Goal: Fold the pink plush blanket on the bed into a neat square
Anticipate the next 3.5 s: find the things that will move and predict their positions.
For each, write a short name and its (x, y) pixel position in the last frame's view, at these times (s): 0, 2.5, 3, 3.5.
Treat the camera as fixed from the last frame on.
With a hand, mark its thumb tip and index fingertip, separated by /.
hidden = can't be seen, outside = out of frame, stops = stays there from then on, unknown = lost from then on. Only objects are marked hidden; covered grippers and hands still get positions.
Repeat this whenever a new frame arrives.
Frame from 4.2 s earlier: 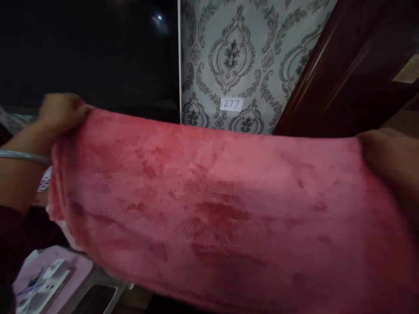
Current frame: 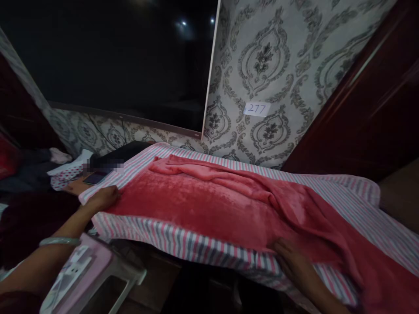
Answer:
left hand: (119, 192)/(114, 195) (127, 179)/(120, 183) unknown

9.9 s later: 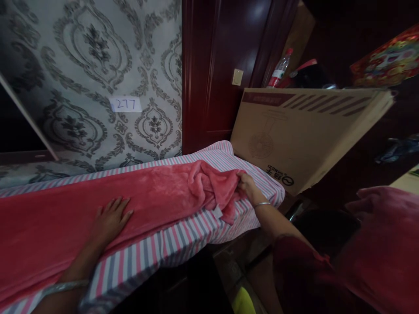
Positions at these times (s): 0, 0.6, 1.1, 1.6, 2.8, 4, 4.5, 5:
pink plush blanket: (105, 214) (112, 208) (116, 205) (115, 206) (126, 208) hidden (137, 196) (125, 202)

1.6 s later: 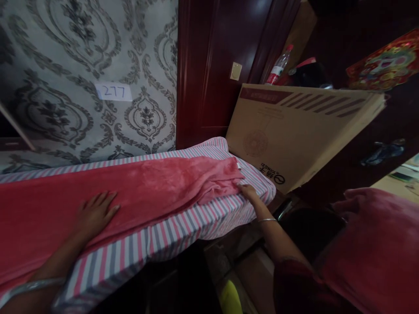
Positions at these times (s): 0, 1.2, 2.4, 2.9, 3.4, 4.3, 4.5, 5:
pink plush blanket: (98, 202) (113, 204) hidden (125, 192) (109, 198) (60, 226) stops
right hand: (236, 184)/(239, 188) (235, 159)/(236, 159) unknown

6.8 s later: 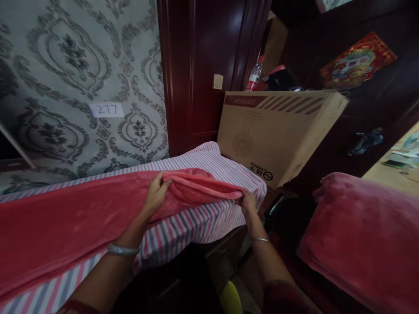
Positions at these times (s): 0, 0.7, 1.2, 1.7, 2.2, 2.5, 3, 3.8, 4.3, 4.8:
pink plush blanket: (88, 218) (92, 212) (100, 210) (137, 200) (153, 189) (156, 188) (151, 190) (143, 197) (156, 195) (165, 197)
left hand: (171, 178)/(171, 179) (226, 214)/(232, 215) (170, 191)/(173, 187) (164, 207)/(170, 194) (172, 213)/(178, 199) (178, 209)/(182, 208) (180, 208)/(184, 204) (178, 216)/(183, 210) (148, 166)/(146, 169) (159, 157)/(152, 162)
right hand: (241, 189)/(240, 190) (217, 186)/(216, 190) (235, 150)/(234, 149) (237, 164)/(235, 164) (237, 173)/(241, 172) (243, 177)/(245, 175) (248, 178)/(248, 178) (250, 181)/(250, 178) (231, 161)/(233, 161) (221, 159)/(223, 162)

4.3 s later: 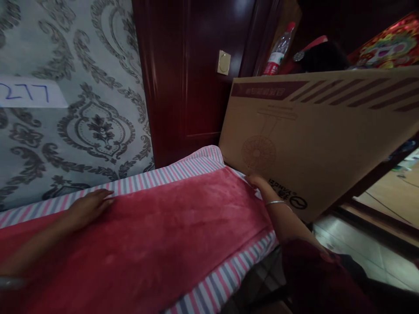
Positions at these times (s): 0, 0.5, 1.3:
pink plush blanket: (124, 244) (141, 242) (145, 227)
left hand: (112, 194)/(112, 194) (130, 178)/(122, 183) (122, 190)/(117, 197)
right hand: (240, 175)/(243, 174) (225, 170)/(227, 174) (218, 164)/(219, 165)

